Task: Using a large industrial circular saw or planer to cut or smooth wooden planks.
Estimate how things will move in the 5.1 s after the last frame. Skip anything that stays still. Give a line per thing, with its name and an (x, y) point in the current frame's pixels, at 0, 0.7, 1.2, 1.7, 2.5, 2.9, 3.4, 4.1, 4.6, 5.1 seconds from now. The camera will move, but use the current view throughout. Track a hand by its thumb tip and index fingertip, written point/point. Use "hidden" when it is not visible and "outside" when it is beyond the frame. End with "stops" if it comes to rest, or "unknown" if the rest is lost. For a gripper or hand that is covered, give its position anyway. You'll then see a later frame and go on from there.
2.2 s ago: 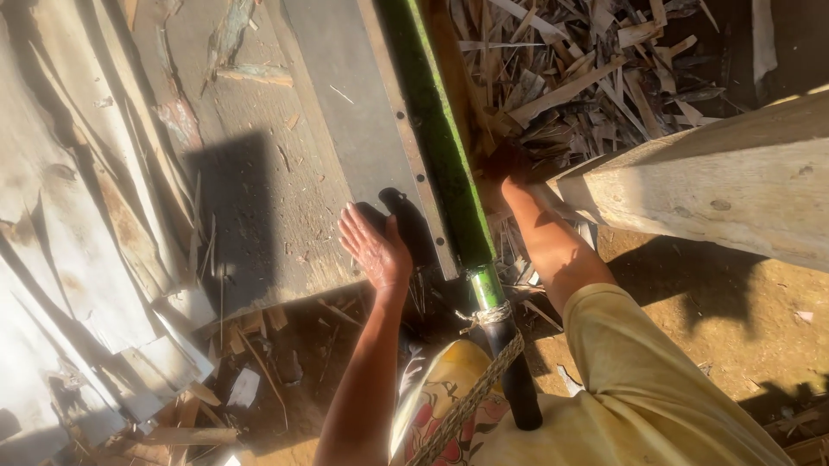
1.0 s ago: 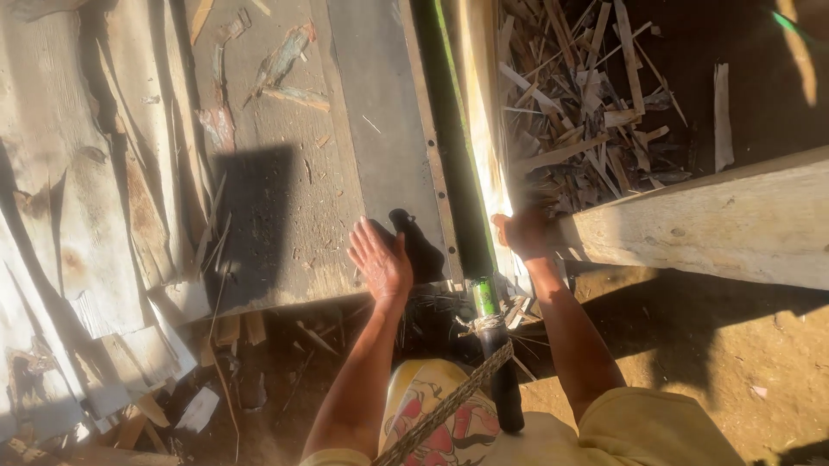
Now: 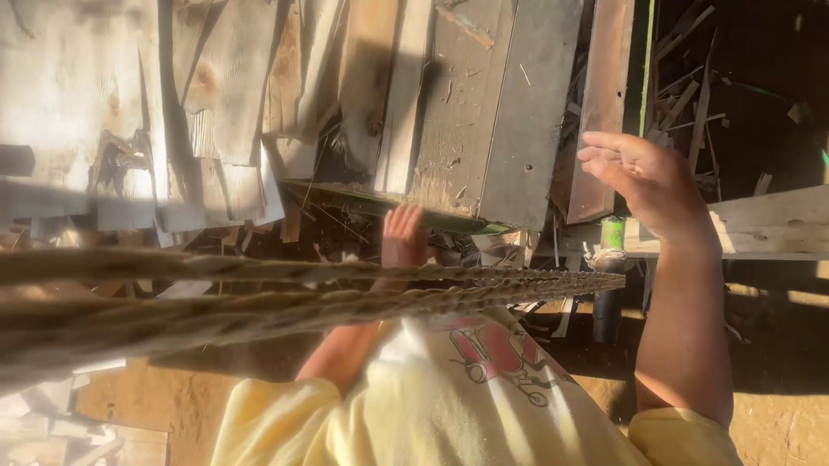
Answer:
green cutter lever with blade: (615, 129) (615, 129) (615, 129) (615, 129) (615, 129) (642, 186) (604, 171) (629, 173) (625, 173) (663, 161)
long narrow wood strip: (405, 97) (423, 51) (471, 138) (463, 214) (394, 158) (400, 115) (406, 104) (455, 163) (427, 102) (422, 81)
left hand: (425, 228)/(418, 203) (420, 146)/(401, 120) (443, 213)/(450, 199) (424, 127)/(425, 119) (388, 142)/(382, 131) (453, 132)/(444, 128) (465, 120)/(453, 117) (389, 171)/(384, 167) (415, 123)/(420, 138) (437, 98)/(437, 100)
right hand: (594, 164)/(588, 138) (563, 293)/(559, 293) (486, 244)/(483, 236) (493, 273)/(495, 260) (632, 272)/(614, 260) (614, 291)/(630, 260) (563, 281)/(582, 271) (593, 288)/(609, 268) (590, 298)/(610, 273) (634, 295)/(649, 279)

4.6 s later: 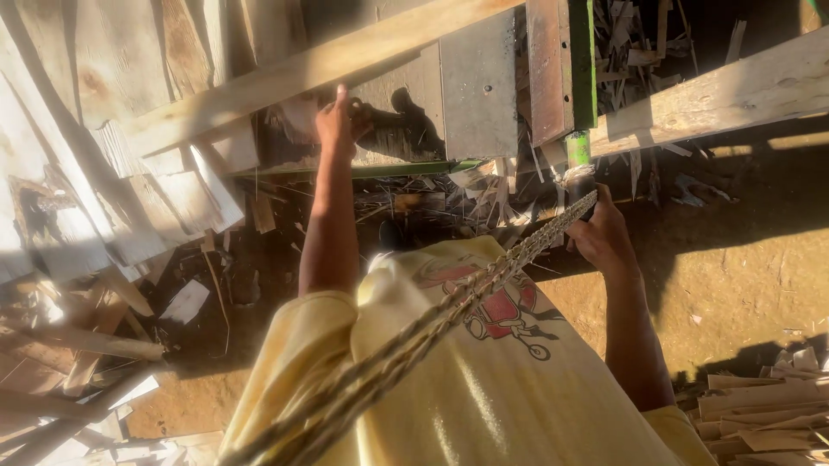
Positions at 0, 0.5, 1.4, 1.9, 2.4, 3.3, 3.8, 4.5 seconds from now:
green cutter lever with blade: (567, 78) (603, 60) outside stops
long narrow wood strip: (324, 65) (305, 46) (306, 122) (166, 143) (70, 161) stops
wood plank with orange knot: (275, 32) (275, 32) (275, 32) (275, 32) outside (274, 16) (185, 75) (209, 132)
left hand: (330, 86)/(342, 101) (344, 49)/(345, 50) (337, 137)/(336, 137) (82, 125)/(30, 151) (281, 90)/(249, 72) (333, 187)/(338, 172) (249, 93)/(243, 84) (253, 261)/(259, 265)
right hand: (565, 221)/(579, 188) (608, 212)/(619, 189) (533, 183)/(530, 173) (345, 198)/(340, 166) (404, 221)/(407, 206) (354, 125)/(368, 111) (337, 176)/(327, 141) outside

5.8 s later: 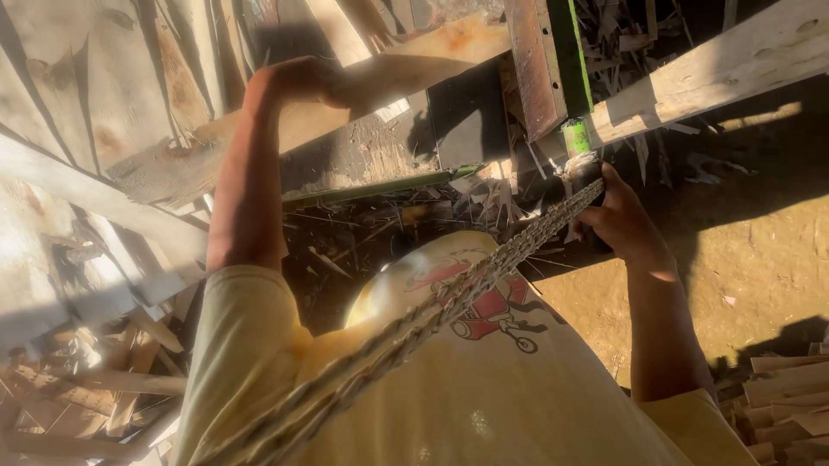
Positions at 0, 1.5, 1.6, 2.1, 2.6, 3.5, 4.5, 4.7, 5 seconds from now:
green cutter lever with blade: (554, 71) (562, 75) (561, 79) (549, 81) (554, 85) (561, 98) (595, 76) (534, 92) (537, 87)
wood plank with orange knot: (330, 104) (398, 87) (354, 92) (367, 103) (356, 81) (360, 100) (371, 67) (370, 64) (327, 56)
left hand: (342, 103)/(338, 95) (369, 27)/(370, 34) (318, 23)/(320, 28) (338, 98)/(344, 101) (373, 38)/(365, 44) (285, 43)/(273, 31) (398, 69)/(382, 68) (400, 69)/(381, 67) (378, 71)/(353, 64)
right hand: (571, 207)/(572, 178) (567, 209)/(582, 186) (564, 209)/(579, 189) (553, 211)/(569, 189) (559, 210)/(573, 186) (561, 214)/(574, 187) (601, 194)/(613, 168) (537, 203)/(552, 186) (546, 198)/(555, 187)

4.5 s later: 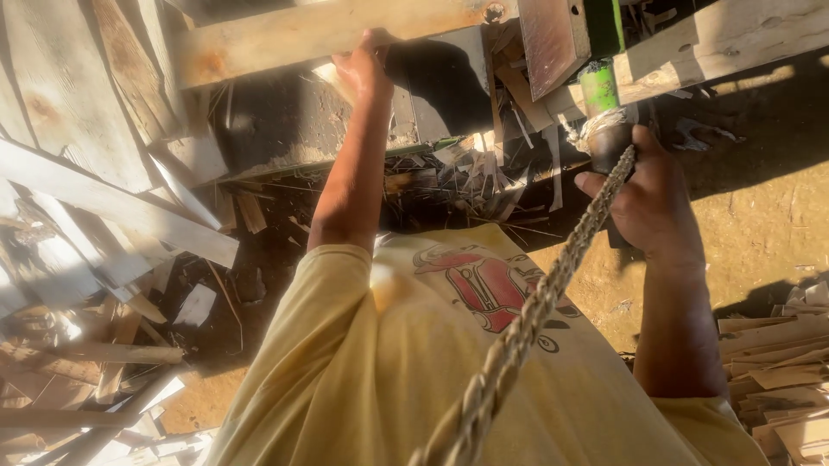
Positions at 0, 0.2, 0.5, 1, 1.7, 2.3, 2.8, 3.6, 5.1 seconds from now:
green cutter lever with blade: (579, 45) (517, 60) (519, 55) (549, 31) (562, 36) (544, 22) (549, 23) (526, 36) (532, 46)
wood plank with orange knot: (337, 28) (335, 25) (280, 15) (368, 18) (450, 40) outside (471, 4) (466, 16) (429, 32)
left hand: (368, 31)/(352, 30) (372, 30)/(351, 28) (343, 35)/(316, 25) (418, 76)/(388, 46) (446, 98)/(423, 48) (453, 32)/outside (452, 24)/outside (447, 22)/outside (408, 84)/(409, 64)
right hand: (578, 180)/(594, 151) (516, 183)/(533, 166) (525, 180)/(535, 168) (488, 168)/(484, 152) (621, 137)/(577, 133) (546, 172)/(560, 137) (556, 168)/(568, 131) (531, 177)/(539, 147) (542, 193)/(549, 171)

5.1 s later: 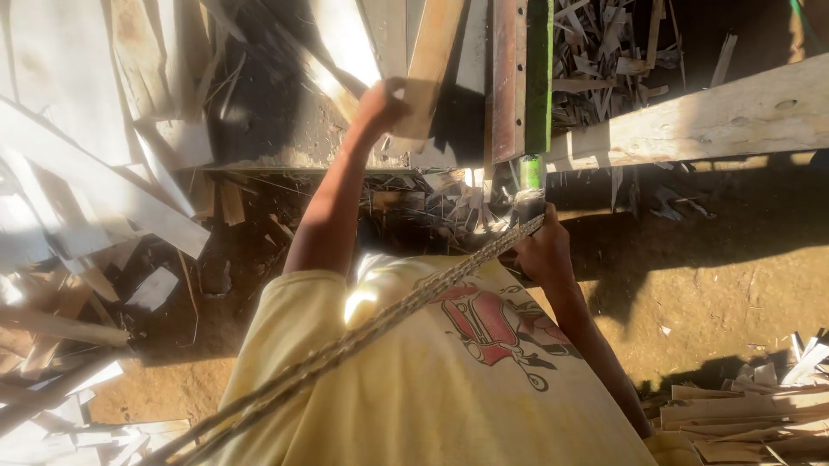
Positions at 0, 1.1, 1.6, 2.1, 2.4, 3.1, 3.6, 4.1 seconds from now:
green cutter lever with blade: (525, 88) (514, 100) (519, 84) (557, 30) outside stops
wood plank with orange knot: (431, 58) (328, 8) (292, 64) (299, 112) (234, 157) (44, 204) outside (18, 210)
short wood piece with split end: (317, 71) (317, 71) (317, 71) (317, 71) (317, 71) (317, 71) (216, 25) (144, 116)
left hand: (405, 104)/(409, 85) (262, 5)/(263, 11) (242, 110)/(250, 111) (312, 161)/(310, 150) (286, 195)/(279, 177) (161, 232)/(123, 225) (228, 232)/(211, 212) (224, 102)/(267, 102)
right hand: (515, 228)/(526, 208) (500, 230)/(521, 213) (510, 218)/(531, 208) (542, 196)/(549, 181) (490, 206)/(482, 193) (273, 152)/(273, 121) (332, 72)/(338, 36) (336, 188)/(335, 160)

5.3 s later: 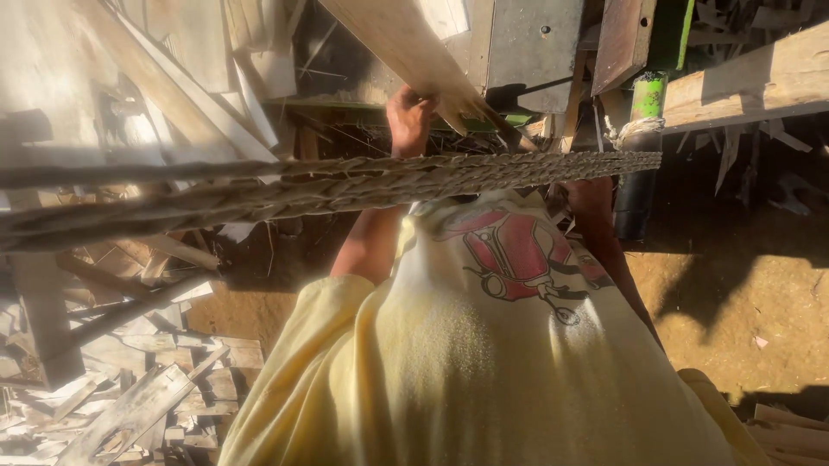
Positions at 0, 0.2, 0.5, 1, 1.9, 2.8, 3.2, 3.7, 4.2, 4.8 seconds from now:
green cutter lever with blade: (650, 52) (650, 52) (650, 52) (650, 52) (680, 81) outside stops
short wood piece with split end: (408, 52) (424, 73) (454, 106) (476, 82) (529, 31) (443, 70) (373, 129) hidden hidden hidden
pale thin wood slat: (444, 16) (444, 16) (444, 16) (444, 16) (444, 16) (444, 16) (444, 16) (444, 16) outside outside
left hand: (431, 94)/(433, 86) (439, 96)/(432, 82) (414, 68)/(414, 65) (409, 64)/(409, 57) (496, 31)/(500, 33) (420, 58)/(432, 60) (309, 120)/(298, 110) (233, 183)/(213, 178) (273, 145)/(255, 132) (291, 142)/(279, 127)
right hand: (560, 183)/(559, 182) (573, 191)/(579, 189) (573, 183)/(580, 179) (631, 143)/(629, 139) (629, 230)/(653, 202) (558, 154)/(563, 136) (434, 175)/(432, 174) (116, 166)/(117, 118) (444, 19)/outside outside

